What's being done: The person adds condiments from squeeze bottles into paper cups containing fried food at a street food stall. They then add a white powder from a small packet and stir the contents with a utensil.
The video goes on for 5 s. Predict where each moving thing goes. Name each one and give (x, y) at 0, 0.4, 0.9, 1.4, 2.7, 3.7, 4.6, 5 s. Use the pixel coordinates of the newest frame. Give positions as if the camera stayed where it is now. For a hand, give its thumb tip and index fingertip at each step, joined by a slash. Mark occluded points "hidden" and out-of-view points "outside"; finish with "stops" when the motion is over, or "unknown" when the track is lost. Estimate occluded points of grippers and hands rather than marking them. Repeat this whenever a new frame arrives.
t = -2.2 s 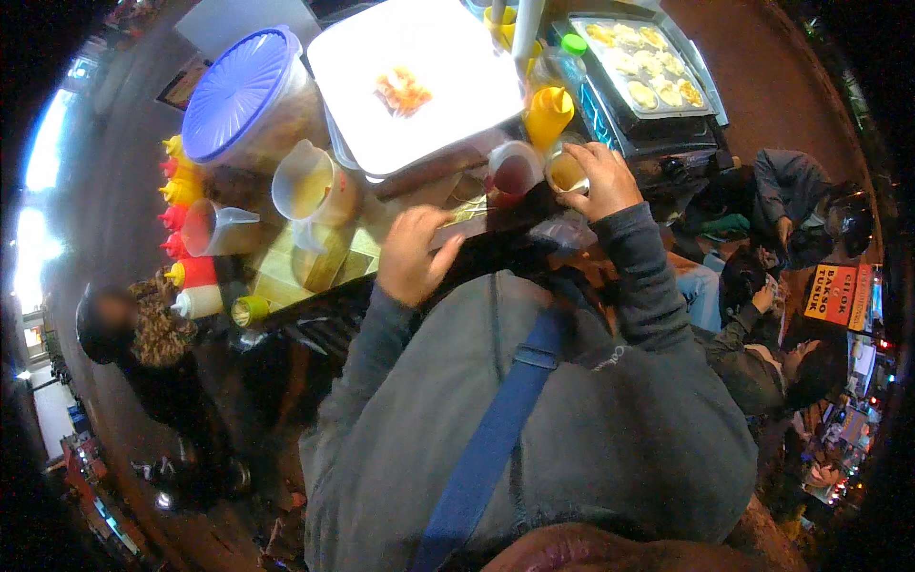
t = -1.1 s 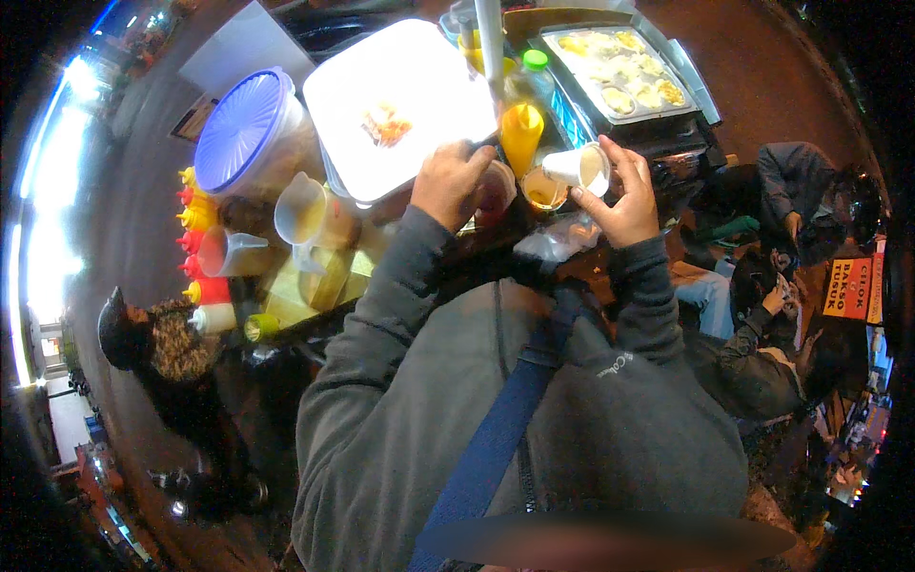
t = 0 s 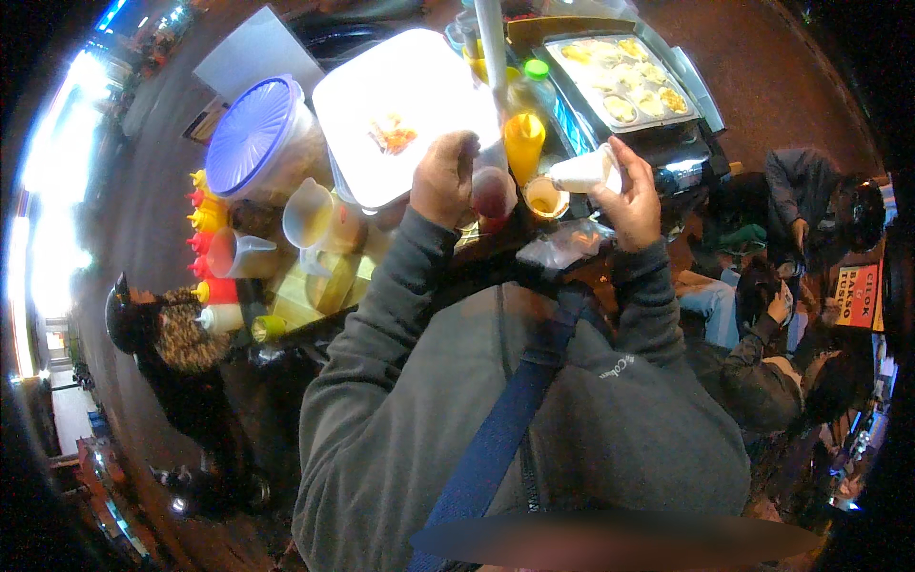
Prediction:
white paper cup: (586, 172) (519, 223) (464, 243) (420, 179) (289, 330) (339, 229) (346, 222) (324, 231)
translucent plastic measuring jug: (322, 219) (322, 219) (322, 219) (322, 219) (323, 238) (245, 217) (245, 221) (275, 227)
small clear plastic bag: (489, 169) (460, 200) (414, 220) (394, 275) hidden hidden hidden hidden
left hand: (479, 153)/(472, 132) (463, 176)/(451, 133) (400, 215)/(408, 219) (375, 260)/(392, 255) (312, 330)/(286, 317) (357, 235)/(333, 212) (366, 225)/(337, 204) (351, 235)/(308, 217)
right hand: (596, 185)/(614, 139) (540, 216)/(499, 165) (478, 226)/(442, 207) (426, 161)/(403, 139) (332, 232)/(339, 237) (277, 239)/(275, 218) (289, 245)/(285, 230) (283, 234)/(294, 203)

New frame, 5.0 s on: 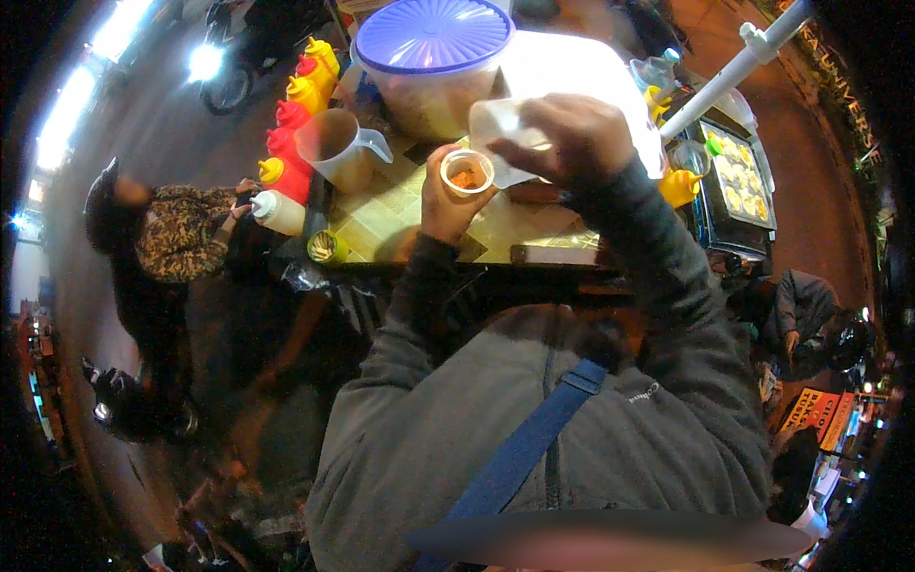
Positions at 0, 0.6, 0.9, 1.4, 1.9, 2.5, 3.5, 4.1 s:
white paper cup: (466, 172) (384, 188) (394, 186) (460, 177) (446, 183) (418, 206) (461, 191) (598, 158)
translucent plastic measuring jug: (506, 136) (480, 226) (483, 233) (472, 121) (469, 126) (414, 141) stops
left hand: (494, 190)/(455, 148) (418, 189)/(370, 171) (426, 189)/(380, 167) (485, 198)/(470, 169) (470, 196)/(440, 166) (450, 217)/(411, 181) (476, 201)/(469, 181) (473, 207)/(456, 183)
right hand: (506, 149)/(534, 127) (515, 255)/(529, 235) (510, 266)/(521, 238) (516, 190)/(510, 182) (506, 174)/(514, 165) (450, 138)/(447, 147) (469, 212)/(466, 151) (601, 168)/(625, 131)

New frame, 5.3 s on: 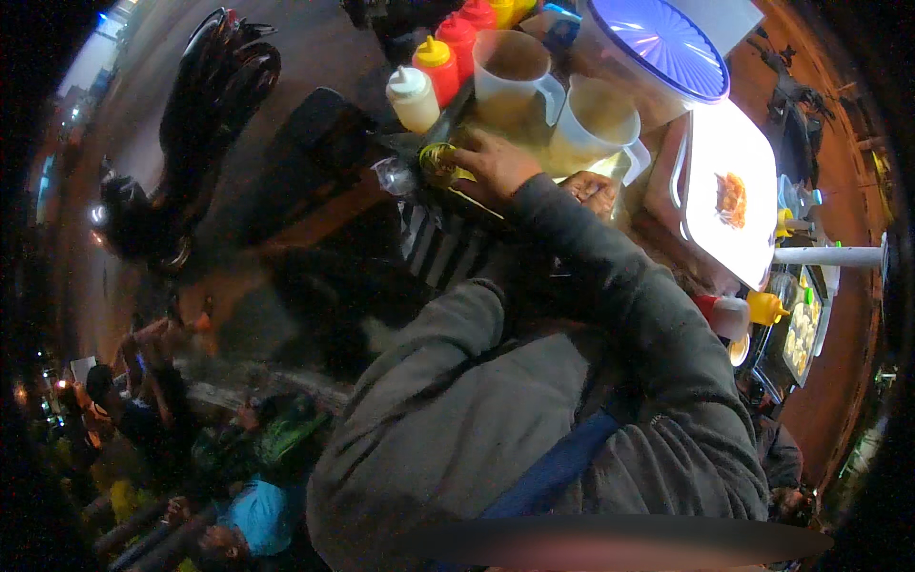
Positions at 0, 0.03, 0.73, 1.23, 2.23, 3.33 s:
thin wooden skewer: hidden hidden hidden (456, 138) hidden (615, 209)
left hand: (588, 213)/(587, 205) (586, 215)/(583, 207) (582, 220)/(580, 212) (582, 220)/(581, 211) (600, 185)/(596, 179) (587, 183)/(587, 183)
right hand: (468, 184)/(455, 159) (457, 179)/(443, 157) (455, 150)/(457, 143) (463, 131)/(466, 131) (734, 189)/(732, 192) (617, 219)/(627, 207)

